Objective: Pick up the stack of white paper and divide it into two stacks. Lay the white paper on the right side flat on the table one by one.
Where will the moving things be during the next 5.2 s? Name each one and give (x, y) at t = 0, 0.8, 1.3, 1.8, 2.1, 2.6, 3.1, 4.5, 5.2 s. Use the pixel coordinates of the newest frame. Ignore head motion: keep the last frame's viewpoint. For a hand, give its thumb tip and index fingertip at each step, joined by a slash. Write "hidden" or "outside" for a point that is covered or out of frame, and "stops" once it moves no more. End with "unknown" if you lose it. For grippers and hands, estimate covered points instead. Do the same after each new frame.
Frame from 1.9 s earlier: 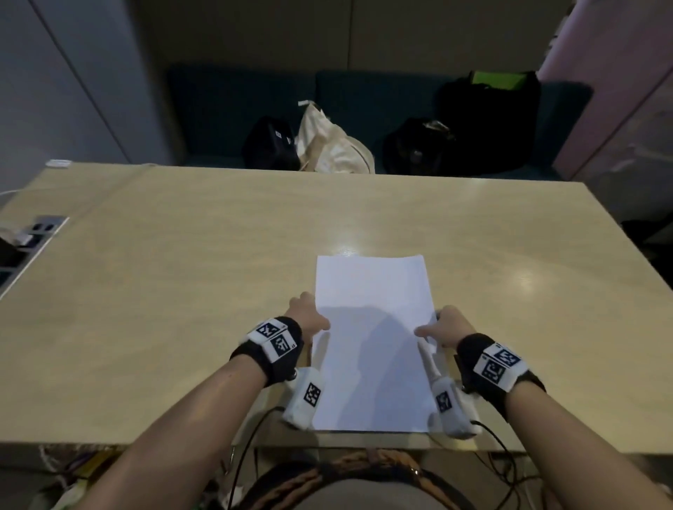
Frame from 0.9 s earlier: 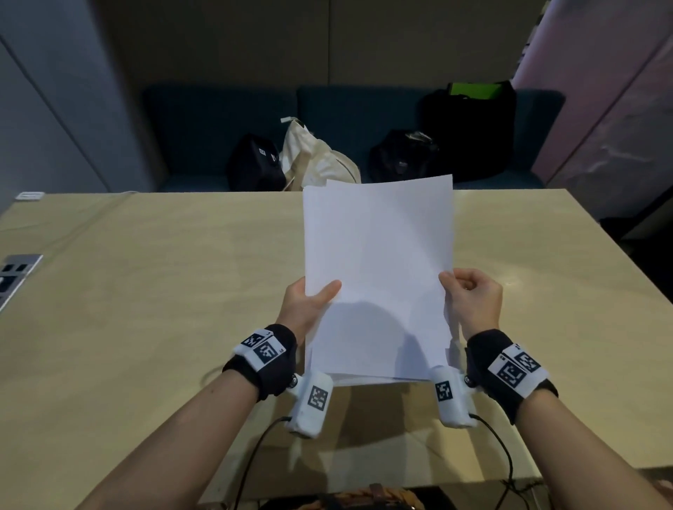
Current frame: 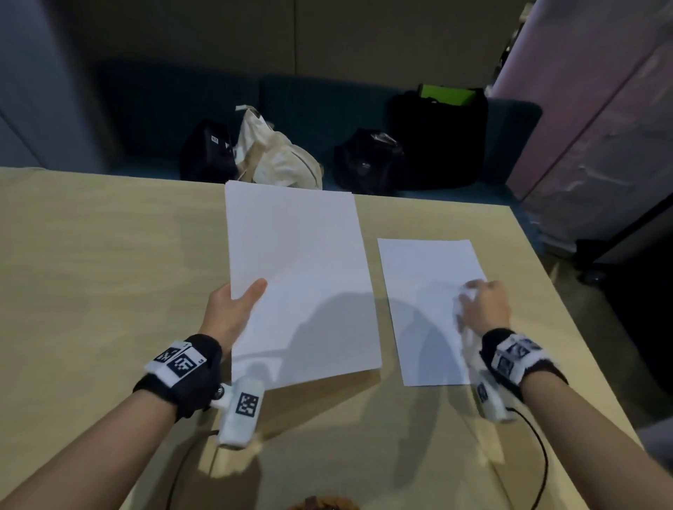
stack of white paper: (302, 282) (326, 291) (335, 295) (337, 299) (340, 299) (343, 292) (340, 262) (257, 247) (253, 253)
white paper sheet: (433, 308) (473, 257) (481, 255) (486, 253) stops
left hand: (263, 279)/(261, 276) (291, 289)/(289, 285) (300, 290)/(299, 284) (302, 292)/(303, 287) (304, 293)/(305, 288) (309, 284)/(309, 281) (301, 270)/(301, 266) (210, 262)/(210, 256) (207, 266)/(207, 262)
right hand: (463, 297)/(470, 286) (458, 290)/(454, 270) (465, 286)/(461, 267) (471, 285)/(466, 265) (472, 287)/(467, 267) (456, 270)/(453, 270) (397, 266)/(407, 257) (404, 242)/(408, 236) (355, 279)/(351, 272)

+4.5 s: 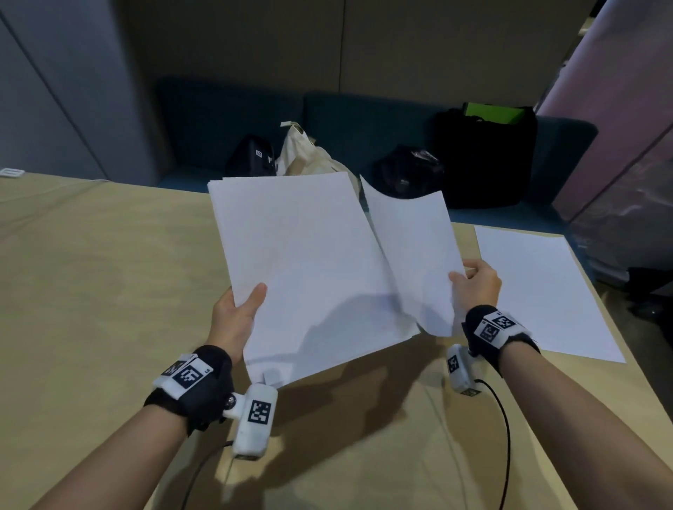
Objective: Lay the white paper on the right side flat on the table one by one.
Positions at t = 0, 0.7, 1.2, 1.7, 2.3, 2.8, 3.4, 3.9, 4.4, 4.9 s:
stack of white paper: (307, 271) (302, 277) (307, 291) (312, 296) (311, 298) (314, 294) (282, 280) (176, 269) (168, 271) (191, 278)
white paper sheet: (419, 258) (413, 270) (428, 271) stops
white paper sheet: hidden hidden hidden hidden hidden hidden hidden (330, 262) (297, 266) (304, 256)
left hand: (263, 286)/(262, 278) (260, 289)/(258, 283) (265, 301)/(263, 294) (269, 304)/(267, 298) (268, 305)/(268, 298) (271, 301)/(270, 293) (234, 287)/(234, 282) (135, 277)/(139, 271) (129, 276)/(135, 270) (147, 281)/(156, 280)
right hand: (453, 272)/(457, 265) (399, 306)/(394, 297) (407, 303)/(408, 285) (409, 305)/(411, 286) (411, 305)/(412, 287) (411, 283)/(409, 284) (360, 268)/(366, 271) (374, 270)/(366, 277) (332, 276)/(336, 268) (294, 303)/(302, 280)

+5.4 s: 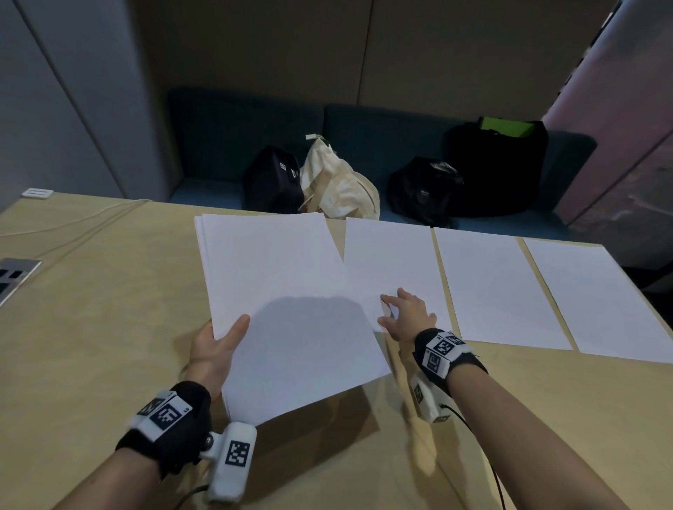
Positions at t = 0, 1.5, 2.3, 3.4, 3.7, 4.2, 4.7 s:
stack of white paper: (284, 308) (289, 302) (195, 292) (173, 305) (173, 308) (175, 311) (188, 315)
white paper sheet: hidden hidden (319, 251) (295, 258) (295, 257) (295, 257) (306, 248)
left hand: (246, 316)/(248, 313) (253, 306)/(254, 305) (157, 306)/(158, 303) (129, 324)/(135, 319) (128, 328)/(133, 321) (130, 330)/(135, 325) (141, 332)/(145, 328)
right hand: (382, 317)/(382, 294) (349, 297)/(362, 292) (362, 259)/(359, 257) (290, 314)/(280, 301) (273, 310)/(271, 300) (275, 311)/(272, 299) (276, 286)/(274, 297)

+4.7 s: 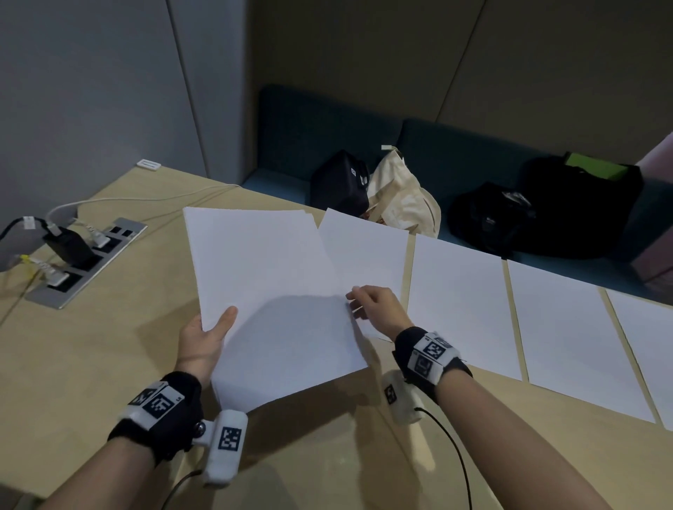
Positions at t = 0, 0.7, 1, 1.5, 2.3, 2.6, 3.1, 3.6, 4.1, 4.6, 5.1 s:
stack of white paper: (271, 300) (315, 332) (244, 322) (130, 268) (156, 285) (157, 287) (162, 297) stops
white paper sheet: hidden hidden (336, 266) (272, 238) (240, 225) stops
left hand: (233, 308)/(233, 304) (274, 347)/(268, 337) (212, 333)/(210, 326) (92, 287)/(95, 286) (114, 299)/(119, 299) (115, 302)/(121, 302) (121, 308)/(125, 311) (124, 309)/(126, 311) (114, 309)/(120, 310) stops
right hand: (354, 289)/(348, 299) (399, 319)/(402, 321) (395, 275)/(392, 276) (319, 246)/(319, 250) (257, 274)/(253, 266) (247, 286)/(243, 277) (252, 278)/(245, 279) (266, 280)/(251, 280) (256, 280)/(249, 285) (255, 279)/(249, 281) (255, 278)/(248, 280)

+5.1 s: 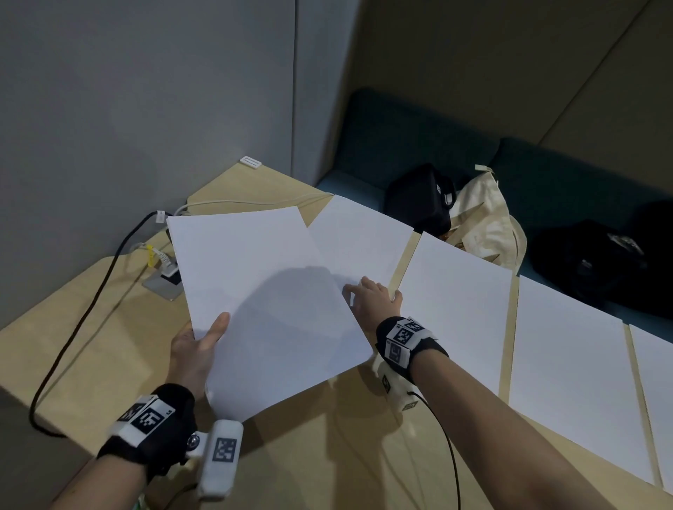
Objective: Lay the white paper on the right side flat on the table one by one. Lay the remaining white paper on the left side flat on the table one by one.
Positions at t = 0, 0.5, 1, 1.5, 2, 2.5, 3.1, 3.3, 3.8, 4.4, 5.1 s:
stack of white paper: (263, 307) (283, 310) (349, 341) (456, 354) (455, 369) (477, 381) (475, 381) (474, 380) (472, 382) (473, 382) (448, 400)
white paper sheet: (357, 247) (340, 255) stops
white paper sheet: hidden hidden hidden (316, 375) (268, 416) (251, 391) (249, 380) (249, 379) (249, 380) (249, 379) (240, 379)
left hand: (227, 315)/(229, 316) (244, 317)/(245, 321) (277, 335)/(278, 334) (293, 376)/(284, 398) (298, 420)/(276, 373) (312, 447)/(294, 380) (309, 438)/(294, 371) (309, 437)/(294, 371) (309, 439)/(295, 372) (309, 439)/(296, 371) (363, 390)/(361, 374)
right hand: (352, 300)/(341, 299) (361, 294)/(357, 303) (414, 350)/(436, 376) (522, 397)/(516, 400) (518, 413)/(509, 410) (541, 430)/(531, 430) (543, 428)/(532, 425) (541, 427)/(532, 424) (541, 430)/(528, 433) (544, 431)/(531, 424) (512, 434)/(506, 433)

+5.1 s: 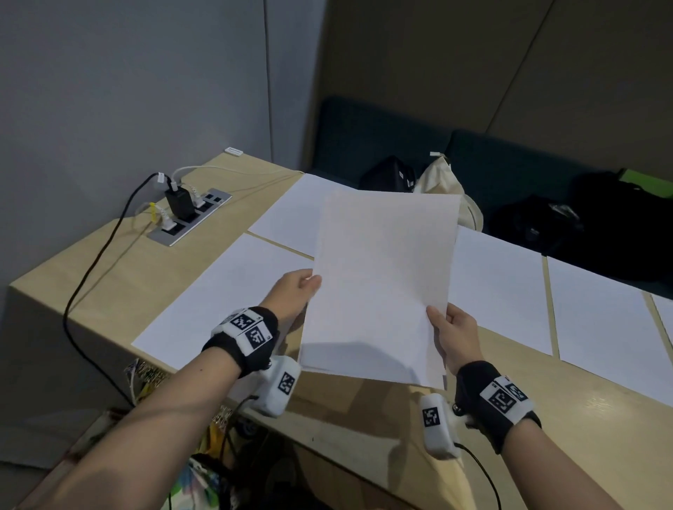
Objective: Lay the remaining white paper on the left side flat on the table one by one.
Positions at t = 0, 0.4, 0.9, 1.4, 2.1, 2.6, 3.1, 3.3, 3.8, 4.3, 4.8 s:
stack of white paper: (381, 286) (406, 301) (502, 319) (538, 350) (533, 353) (537, 355) (532, 354) (531, 353) (529, 354) (525, 357) (541, 378)
white paper sheet: hidden hidden (362, 375) (372, 387) (364, 375) (364, 371) (361, 370) (361, 369) (361, 371) (369, 378) (369, 378)
left hand: (316, 279)/(318, 278) (350, 302)/(341, 293) (322, 355)/(308, 337) (397, 389)/(371, 349) (394, 403)/(375, 343) (395, 399)/(376, 341) (393, 398)/(374, 340) (392, 396)/(372, 339) (392, 398)/(372, 340) (416, 363)/(395, 324) (463, 366)/(454, 344)
right hand: (430, 308)/(424, 305) (458, 326)/(453, 318) (550, 363)/(542, 357) (592, 400)/(583, 386) (591, 400)/(583, 388) (596, 404)/(587, 392) (591, 401)/(584, 389) (590, 399)/(584, 387) (588, 402)/(582, 389) (586, 402)/(577, 388) (594, 418)/(581, 405)

